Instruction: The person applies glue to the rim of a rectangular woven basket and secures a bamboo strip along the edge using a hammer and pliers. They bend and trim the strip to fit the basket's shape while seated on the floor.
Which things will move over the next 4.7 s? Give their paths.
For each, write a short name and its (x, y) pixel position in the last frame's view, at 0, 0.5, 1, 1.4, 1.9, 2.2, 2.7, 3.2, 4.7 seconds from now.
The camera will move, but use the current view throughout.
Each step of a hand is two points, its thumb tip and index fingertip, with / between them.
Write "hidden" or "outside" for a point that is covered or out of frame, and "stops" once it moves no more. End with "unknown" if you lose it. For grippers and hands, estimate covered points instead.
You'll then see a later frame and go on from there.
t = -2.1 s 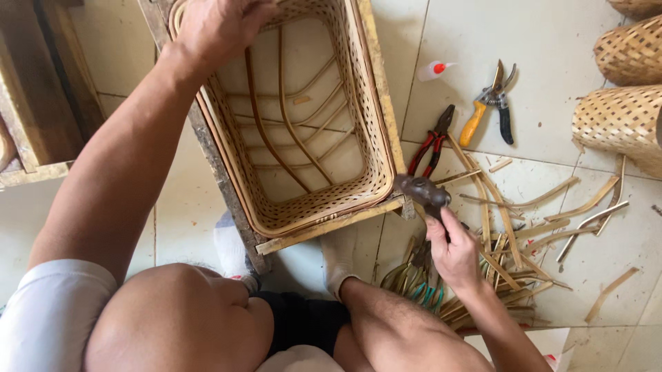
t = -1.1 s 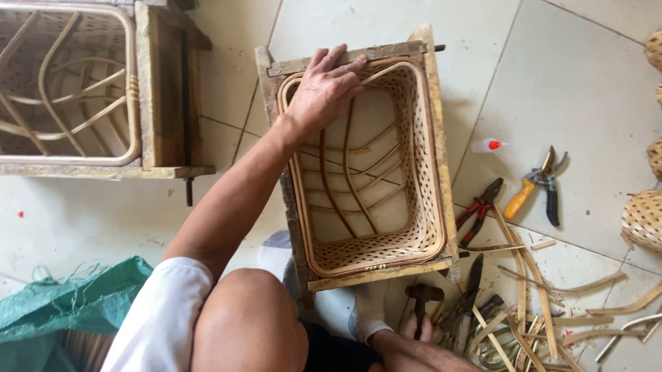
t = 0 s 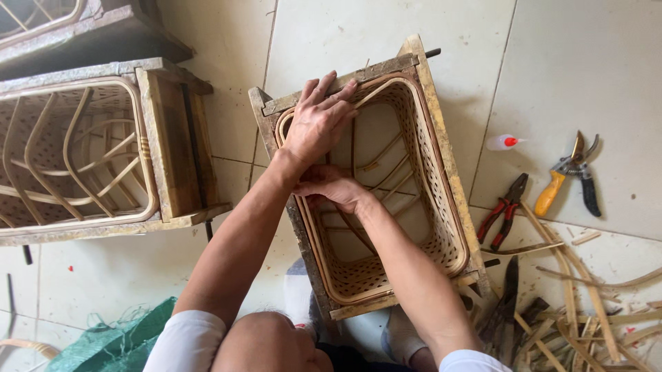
woven basket in wooden frame: (372, 186) (373, 185) (373, 181) (378, 187) (388, 182) (384, 181) (366, 175) (367, 174) (375, 184)
pale bent bamboo strip: (564, 263) (564, 263) (564, 263) (564, 263) (564, 263) (564, 263) (564, 263) (551, 247) (445, 185)
left hand: (352, 113)/(350, 107) (355, 111)/(351, 104) (353, 104)/(349, 99) (355, 110)/(354, 100) (363, 106)/(363, 79) (363, 100)/(365, 81) (346, 91)/(350, 74) (345, 95)/(349, 70) (355, 101)/(358, 79)
right hand: (299, 189)/(293, 180) (303, 191)/(291, 181) (303, 184)/(297, 180) (446, 148)/(418, 134) (447, 153)/(429, 136) (448, 154)/(431, 136) (509, 121)/(521, 132) (525, 222)/(537, 214) (409, 99)/(406, 77)

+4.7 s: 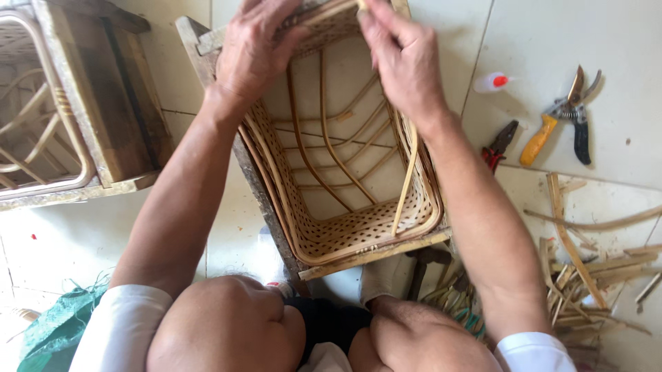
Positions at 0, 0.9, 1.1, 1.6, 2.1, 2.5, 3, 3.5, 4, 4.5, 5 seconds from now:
woven basket in wooden frame: (336, 134) (332, 137) (332, 133) (333, 122) (337, 135) (332, 136) (342, 141) (348, 152) (353, 150) (341, 155) (342, 151)
dark metal hammer: (420, 271) (420, 271) (420, 271) (420, 271) (420, 271) (420, 271) (468, 273) (529, 277) (256, 203) (166, 121) (201, 51)
pale bent bamboo strip: (414, 129) (399, 136) (400, 135) (390, 105) (356, 89) stops
left hand: (303, 31)/outside (290, 38)/(315, 10) (287, 40)/(315, 7) (282, 49)/(249, 38) (240, 102)/(209, 100) (229, 136)/(199, 139) (231, 144)/(202, 148) (241, 146)/(210, 147) (238, 142)/(213, 145) (232, 134)/(210, 129) (233, 134)/(211, 133)
right hand: (362, 20)/outside (322, 61)/(319, 36) (324, 59)/(327, 40) (392, 214)/(397, 212) (473, 198)/(469, 176) (428, 258)/(434, 257) (459, 261)/(465, 267) (530, 202)/(490, 202) (271, 149)/(249, 161) (217, 114)/(224, 105) (237, 52)/(255, 63)

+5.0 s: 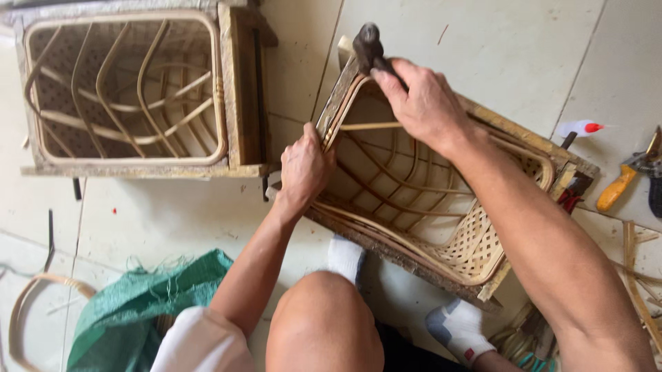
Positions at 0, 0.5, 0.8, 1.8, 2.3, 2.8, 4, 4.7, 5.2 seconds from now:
woven basket in wooden frame: (434, 176) (436, 170) (436, 171) (394, 161) (398, 161) (401, 156) (398, 159) (406, 155) (408, 151)
dark metal hammer: (385, 70) (367, 197) (321, 195) (640, 325) (644, 341) (656, 304) (598, 279) stops
red and black pliers: (571, 196) (571, 196) (571, 196) (571, 196) (571, 196) (571, 196) (574, 186) (606, 241) (520, 203)
left hand: (332, 146)/(313, 142) (341, 144)/(315, 140) (337, 140)/(316, 139) (388, 260)/(401, 229) (393, 257)/(405, 230) (395, 256)/(404, 230) (507, 140)/(490, 97) (494, 132)/(467, 86) (529, 143)/(505, 100)
right hand: (382, 75)/(385, 87) (357, 203)/(354, 178) (314, 203)/(315, 177) (537, 290)/(539, 274) (528, 305)/(531, 285) (539, 264)/(535, 246) (529, 200)/(578, 195) (578, 268)/(554, 233) (508, 213)/(492, 187)

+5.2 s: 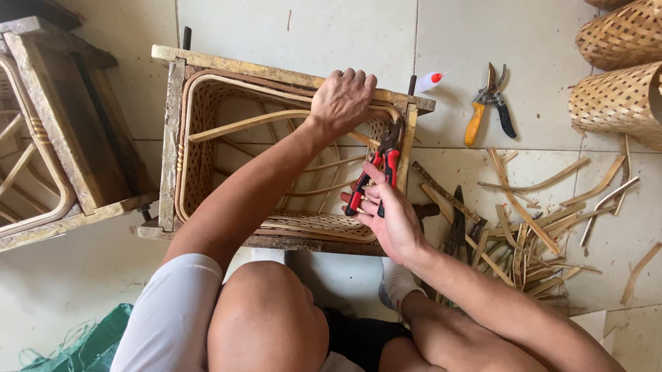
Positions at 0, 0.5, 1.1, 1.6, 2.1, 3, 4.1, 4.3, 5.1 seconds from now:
woven basket in wooden frame: (292, 153) (291, 155) (295, 156) (288, 152) (288, 153) (286, 153) (248, 147) (254, 144) (273, 155)
red and black pliers: (380, 170) (378, 163) (436, 156) (444, 151) (436, 145) stops
thin curved bamboo strip: (538, 186) (538, 186) (538, 186) (538, 186) (538, 186) (538, 186) (526, 175) (535, 181) (306, 160)
left hand: (387, 120)/(358, 89) (388, 119)/(361, 91) (329, 111)/(323, 64) (286, 103)/(268, 69) (285, 104)/(266, 69) (294, 97)/(265, 66) (167, 171)/(141, 153) (179, 180)/(151, 170) (171, 178)/(137, 158)
right hand: (376, 182)/(365, 164) (377, 171)/(361, 162) (433, 175)/(412, 168) (433, 167)/(447, 166) (315, 91)/(301, 106) (310, 99)/(317, 70) (484, 186)/(483, 172) (503, 173)/(502, 168) (173, 121)/(160, 104)

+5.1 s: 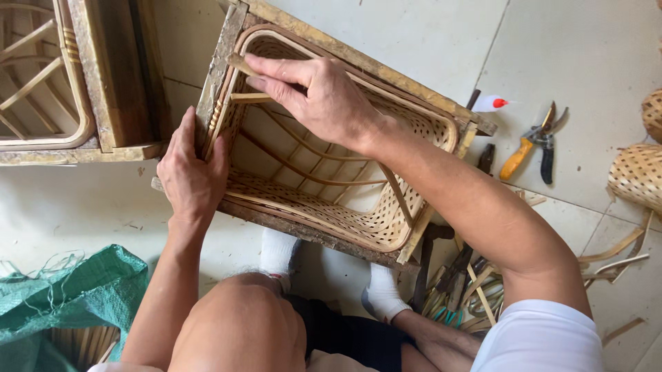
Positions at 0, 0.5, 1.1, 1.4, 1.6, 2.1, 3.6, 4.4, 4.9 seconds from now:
woven basket in wooden frame: (329, 139) (331, 133) (332, 133) (340, 137) (342, 132) (331, 107) (325, 131) (328, 135) (335, 130)
thin curved bamboo strip: (383, 165) (382, 169) (380, 164) (250, 124) (319, 118) (335, 105) stops
tan bent bamboo strip: (530, 252) (530, 252) (530, 252) (530, 252) (530, 252) (530, 252) (354, 150) (355, 167) (345, 152)
left hand: (218, 136)/(188, 105) (218, 131)/(188, 99) (214, 134)/(219, 103) (227, 132)/(233, 106) (234, 131)/(211, 92) (243, 133)/(212, 101) (214, 159)/(174, 134) (209, 166)/(191, 136) (214, 163)/(208, 140)
right hand: (256, 83)/(244, 58) (245, 101)/(231, 82) (246, 121)/(236, 111) (258, 125)/(255, 119) (284, 126)/(290, 104) (589, 193)/(600, 182) (229, 112)/(201, 85) (230, 153)/(216, 139) (241, 155)/(232, 145)

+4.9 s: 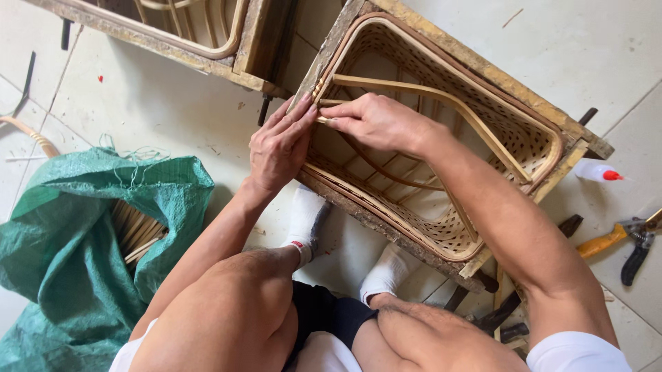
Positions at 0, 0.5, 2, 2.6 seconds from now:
tan bent bamboo strip: (424, 165) (422, 145) stops
left hand: (306, 127)/(312, 104) (376, 116)/(366, 51) (461, 97)/(457, 52) (470, 103)/(448, 57)
right hand: (332, 129)/(326, 118) (393, 153)/(411, 122) (499, 98)/(475, 108) (487, 104)/(517, 72)

